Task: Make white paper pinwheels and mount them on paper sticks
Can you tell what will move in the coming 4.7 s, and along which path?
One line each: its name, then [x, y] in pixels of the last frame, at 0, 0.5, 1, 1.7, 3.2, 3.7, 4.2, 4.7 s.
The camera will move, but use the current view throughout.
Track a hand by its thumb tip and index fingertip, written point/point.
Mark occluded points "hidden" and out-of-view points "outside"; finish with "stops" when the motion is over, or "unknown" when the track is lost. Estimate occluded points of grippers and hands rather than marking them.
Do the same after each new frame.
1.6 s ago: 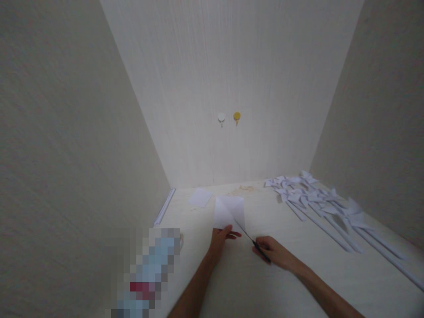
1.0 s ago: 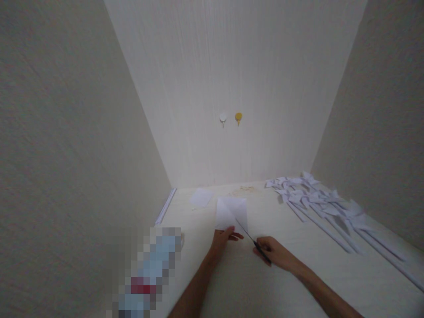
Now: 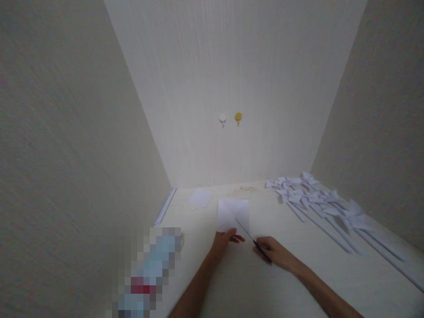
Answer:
black-handled scissors: [254, 242] [255, 242] [255, 242] [253, 241] [252, 219] stops
left hand: [237, 228]/[239, 237] [236, 228]/[238, 237] [236, 228]/[239, 238] [235, 226]/[236, 231] [239, 229]/[240, 229] [237, 226]/[235, 225] stops
right hand: [252, 249]/[264, 256] [252, 249]/[264, 256] [252, 248]/[264, 256] [252, 252]/[262, 255] [242, 230]/[247, 228] stops

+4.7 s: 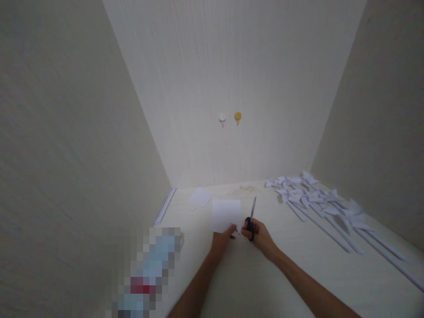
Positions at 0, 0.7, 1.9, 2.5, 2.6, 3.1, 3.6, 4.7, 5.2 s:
white paper square with diagonal cuts: [227, 216] [229, 217] [210, 214] [211, 215] [211, 215] [211, 214] [211, 214] [208, 216] [236, 221]
black-handled scissors: [252, 218] [251, 221] [246, 234] [246, 238] [246, 238] [246, 238] [246, 239] [246, 238] [266, 213]
left hand: [235, 225]/[235, 227] [237, 227]/[236, 227] [220, 217]/[223, 218] [221, 217]/[225, 222] [221, 217]/[225, 222] [221, 218]/[226, 222] [221, 218]/[226, 222] [218, 217]/[221, 218] [243, 236]/[247, 243]
right hand: [240, 232]/[245, 229] [239, 234]/[245, 231] [243, 239]/[254, 248] [244, 244]/[258, 253] [244, 244]/[259, 253] [243, 244]/[258, 254] [244, 244]/[257, 253] [244, 245]/[256, 252] [253, 219]/[258, 221]

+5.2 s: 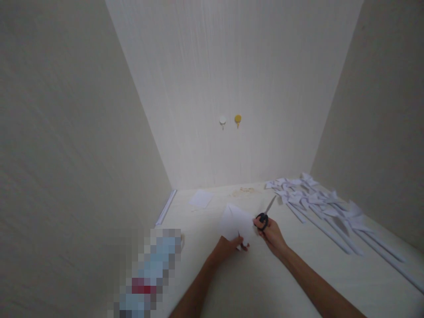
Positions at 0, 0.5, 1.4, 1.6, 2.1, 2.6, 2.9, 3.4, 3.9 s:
white paper square with diagonal cuts: [236, 223] [237, 217] [232, 223] [233, 220] [231, 221] stops
black-handled scissors: [266, 214] [262, 215] [254, 222] stops
left hand: [243, 237]/[247, 244] [235, 225]/[234, 223] [243, 234]/[244, 234] [237, 230]/[241, 231] [238, 228]/[239, 226] [239, 228]/[237, 225] [235, 227]/[233, 223] [237, 228]/[236, 225] [239, 229]/[237, 224]
right hand: [253, 220]/[258, 223] [250, 225]/[256, 225] [243, 232]/[248, 230] [243, 233]/[248, 230] [241, 234]/[247, 233] stops

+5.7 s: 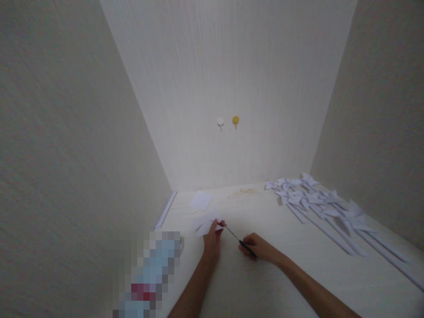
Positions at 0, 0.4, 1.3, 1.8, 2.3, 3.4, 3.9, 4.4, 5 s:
white paper square with diagonal cuts: [208, 223] [208, 223] [214, 223] [235, 224] [236, 214] [234, 218] [228, 219] [225, 218] [230, 219]
black-handled scissors: [240, 242] [240, 242] [249, 223] [264, 214] [260, 216] [252, 224] stops
left hand: [218, 220]/[219, 223] [218, 220]/[219, 223] [225, 223]/[224, 223] [242, 242]/[243, 243] [232, 228]/[231, 227] [238, 230]/[237, 226] [234, 226]/[233, 227] [232, 226]/[230, 224] [235, 227]/[231, 228]
right hand: [238, 246]/[248, 256] [238, 246]/[249, 256] [243, 228]/[247, 237] [252, 220]/[255, 223] [248, 226]/[253, 226] [240, 236]/[246, 233] [239, 235]/[245, 234] [241, 236]/[245, 234] [240, 240]/[244, 237]

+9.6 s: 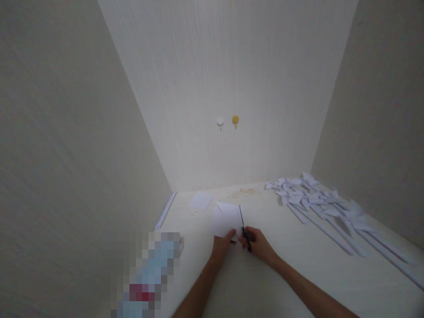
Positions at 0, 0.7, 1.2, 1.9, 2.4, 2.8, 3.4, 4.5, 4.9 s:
white paper square with diagonal cuts: [227, 220] [211, 217] [227, 220] [229, 221] [230, 221] [231, 222] [230, 222] [208, 218] [208, 218]
black-handled scissors: [244, 229] [241, 235] [251, 225] [251, 224] [251, 224] [250, 226] [252, 224] [242, 238] [242, 240]
left hand: [234, 229]/[233, 229] [220, 221]/[219, 222] [235, 228]/[235, 232] [236, 229]/[237, 236] [238, 230]/[239, 236] [239, 230]/[238, 235] [239, 231]/[239, 238] [218, 221]/[218, 219] [218, 221]/[219, 220]
right hand: [238, 238]/[244, 241] [239, 244]/[248, 245] [241, 238]/[245, 235] [240, 236]/[246, 235] [240, 236]/[247, 234] [241, 237]/[246, 235] [241, 235]/[246, 233] [241, 244]/[249, 252] [240, 247]/[249, 254]

